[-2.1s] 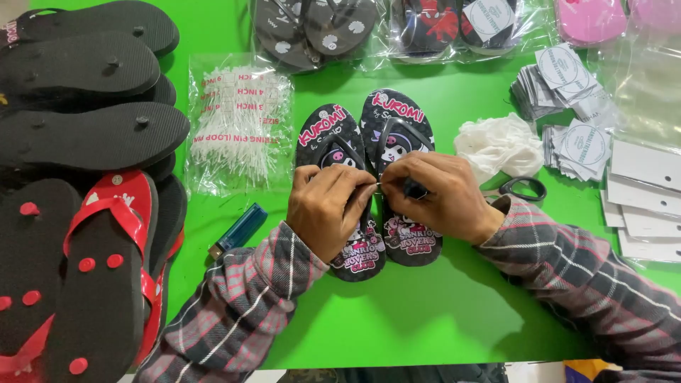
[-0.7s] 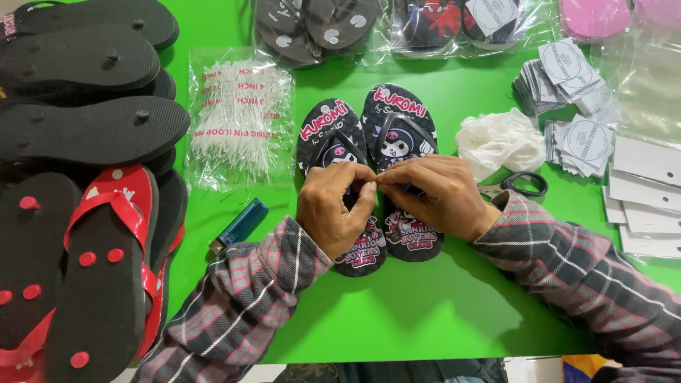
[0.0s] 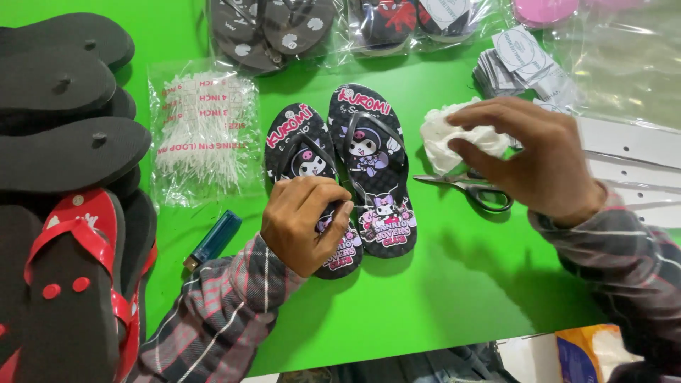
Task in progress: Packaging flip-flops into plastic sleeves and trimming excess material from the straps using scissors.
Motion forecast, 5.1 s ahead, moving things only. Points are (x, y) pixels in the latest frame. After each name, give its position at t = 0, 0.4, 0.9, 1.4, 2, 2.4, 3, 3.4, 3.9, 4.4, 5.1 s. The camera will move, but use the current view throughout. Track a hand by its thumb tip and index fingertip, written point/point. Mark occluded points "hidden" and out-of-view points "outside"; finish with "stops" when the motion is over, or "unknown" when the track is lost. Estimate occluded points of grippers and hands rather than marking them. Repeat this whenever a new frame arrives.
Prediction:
pair of black Kuromi flip-flops: (343, 181) (343, 181) (343, 181) (343, 181) (343, 181) (343, 181) (343, 181) (343, 181) (348, 192) (390, 202) (406, 235)
clear plastic sleeve with white header: (630, 85) (630, 85) (630, 85) (655, 93) (665, 59) (593, 36) (315, 147) (314, 117) (252, 95) (231, 92) (298, 141)
left hand: (348, 201)/(346, 199) (352, 196)/(347, 191) (348, 194)/(343, 183) (349, 196)/(345, 186) (349, 195)/(345, 184) (381, 228)/(349, 183) (319, 189)/(317, 187) (298, 186)/(301, 191) (255, 166)/(262, 177) (242, 158)/(248, 169) (364, 214)/(358, 220)
right hand: (453, 151)/(453, 125) (563, 149)/(570, 115) (613, 162)/(608, 114) (630, 157)/(619, 125) (656, 117)/(644, 102) (564, 72)/(558, 66) (370, 164)/(367, 165) (344, 233)/(334, 221) (329, 178)/(357, 167) (387, 199)/(409, 196) (399, 227)/(426, 231)

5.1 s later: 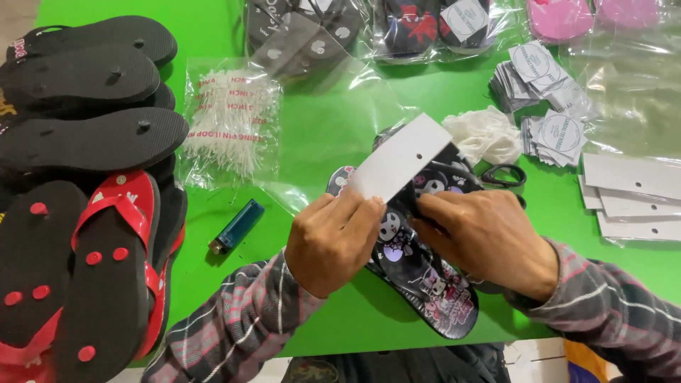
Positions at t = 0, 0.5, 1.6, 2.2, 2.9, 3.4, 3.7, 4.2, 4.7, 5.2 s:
pair of black Kuromi flip-flops: (420, 229) (387, 203) (352, 173) (349, 163) stops
clear plastic sleeve with white header: (335, 122) (360, 155) (375, 173) (380, 177) (380, 176) (373, 175) (372, 171) (366, 169) stops
small white paper label: (561, 133) (561, 133) (561, 133) (564, 133) (588, 127) (446, 173) (360, 201) (337, 182) (323, 187) (325, 188)
left hand: (383, 202)/(376, 208) (420, 243)/(411, 248) (428, 260)/(420, 271) (441, 279)/(434, 243) (437, 272)/(434, 243) (431, 263)/(424, 265) (434, 264)/(422, 272) (429, 260)/(416, 275) (434, 266)/(418, 276) (412, 245)/(406, 200)
right hand: (413, 221)/(439, 227) (394, 204)/(397, 204) (397, 244)/(372, 205) (569, 154)/(574, 134) (583, 131)/(593, 123) (441, 281)/(436, 282) (370, 207)/(366, 195) (355, 207)/(336, 193) (355, 205)/(334, 183) (446, 265)/(427, 216)

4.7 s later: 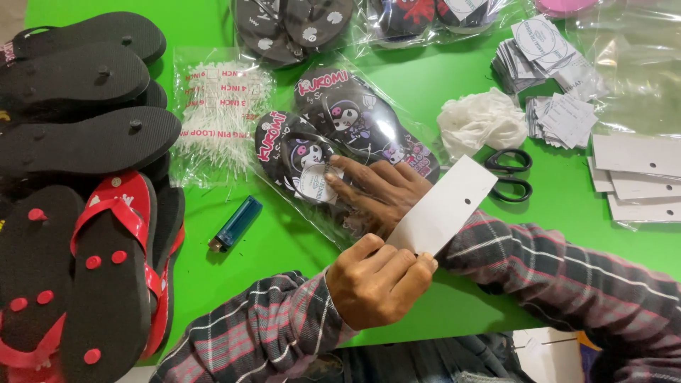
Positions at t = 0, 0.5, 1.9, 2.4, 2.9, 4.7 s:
pair of black Kuromi flip-flops: (345, 154) (345, 154) (422, 162) (455, 143) (475, 131) outside
clear plastic sleeve with white header: (364, 163) (364, 167) (457, 199) (480, 146) (494, 114) outside
small white paper label: (320, 182) (323, 183) (367, 183) (429, 195) (471, 204) outside
left hand: (435, 260)/(420, 271) (414, 238)/(406, 192) (349, 231)/(344, 226) (427, 178)/(401, 109) (408, 97)/(409, 91) outside
right hand: (354, 198)/(331, 178) (450, 257)/(428, 208) (547, 195)/(550, 191) unknown

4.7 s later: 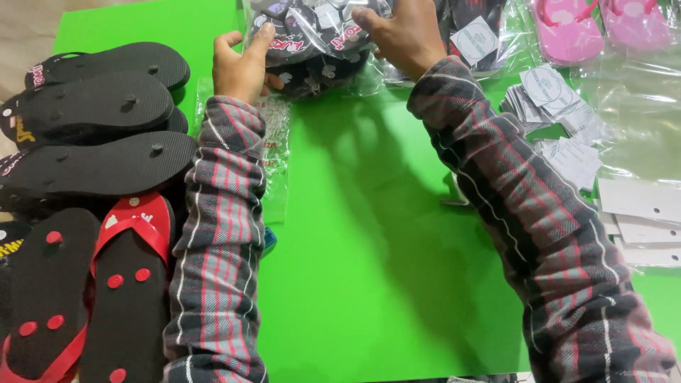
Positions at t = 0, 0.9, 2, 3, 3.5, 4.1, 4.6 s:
red Mixue flip-flop with black sole: (128, 312) (128, 312) (128, 312) (138, 370) (354, 279) (383, 236) (377, 214)
red Mixue flip-flop with black sole: (135, 232) (135, 232) (135, 232) (150, 282) (347, 213) (383, 181) (318, 182)
left hand: (270, 25)/(245, 36) (323, 27)/(290, 49) (364, 230)/(354, 214) (371, 212)/(370, 196) (321, 202)/(355, 189) (359, 244)/(366, 175) (364, 231)/(340, 179)
right hand: (351, 6)/outside (403, 74)/(409, 51) (219, 177)/(208, 153) (118, 342)/(78, 349) (362, 255)/(326, 230) (421, 250)/(420, 195) (398, 285)/(394, 204)

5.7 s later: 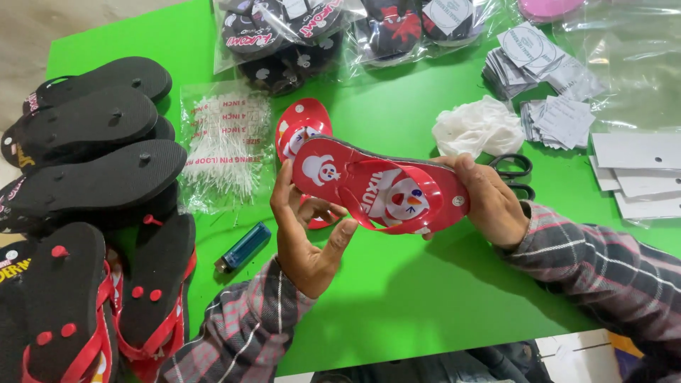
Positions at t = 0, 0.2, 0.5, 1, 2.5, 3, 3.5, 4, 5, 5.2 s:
red Mixue flip-flop with black sole: (378, 186) (378, 188) (375, 191) (361, 209) (365, 197) (351, 203) (347, 201) (337, 207) (334, 208) (343, 207)
black-handled scissors: (502, 177) (502, 177) (502, 177) (502, 177) (518, 159) (455, 212) (443, 215) (433, 228) (438, 216) (438, 212)
left hand: (352, 223)/(287, 166) (343, 214)/(283, 162) (339, 211)/(281, 161) (354, 216)/(309, 190) (326, 209)/(321, 196) (312, 205)/(309, 194) (318, 205)/(292, 176) (325, 212)/(282, 175) (320, 225)/(303, 169) (326, 226)/(317, 190)
right hand: (458, 157)/(407, 173) (450, 154)/(402, 191) (440, 168)/(408, 202) (423, 203)/(405, 192) (529, 187)/(516, 134) (465, 228)/(458, 189) (455, 233)/(443, 199) (448, 242)/(435, 209) (445, 244)/(446, 201) (446, 238)/(446, 197)

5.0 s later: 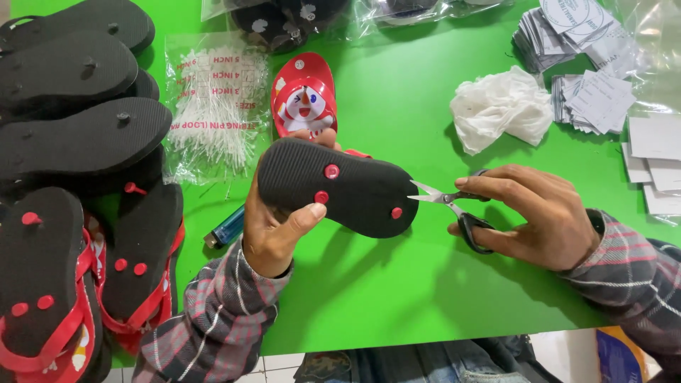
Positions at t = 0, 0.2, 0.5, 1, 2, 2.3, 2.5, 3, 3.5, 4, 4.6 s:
red Mixue flip-flop with black sole: (338, 187) (347, 186) (356, 190) (349, 214) (365, 187) (386, 185) (390, 186) (393, 186) (398, 186) (418, 193) (414, 240)
black-handled scissors: (452, 202) (452, 198) (455, 195) (453, 195) (459, 199) (428, 250) (411, 253) (420, 237) (433, 224) (476, 158) (452, 190)
left hand: (322, 208)/(305, 142) (328, 207)/(320, 167) (334, 210)/(326, 173) (335, 208)/(332, 167) (341, 231)/(350, 228) (372, 227)/(385, 232) (379, 229)/(388, 232) (374, 227)/(390, 234) (378, 232)/(393, 240) (403, 271)/(410, 267) (417, 324)/(414, 286)
right hand: (456, 232)/(462, 185) (458, 226)/(463, 182) (459, 223)/(464, 180) (457, 224)/(461, 182) (463, 228)/(469, 183) (434, 265)/(435, 221) (427, 255)/(419, 225) (428, 254)/(426, 220) (436, 246)/(438, 207) (475, 184)/(467, 152) (446, 221)/(446, 181)

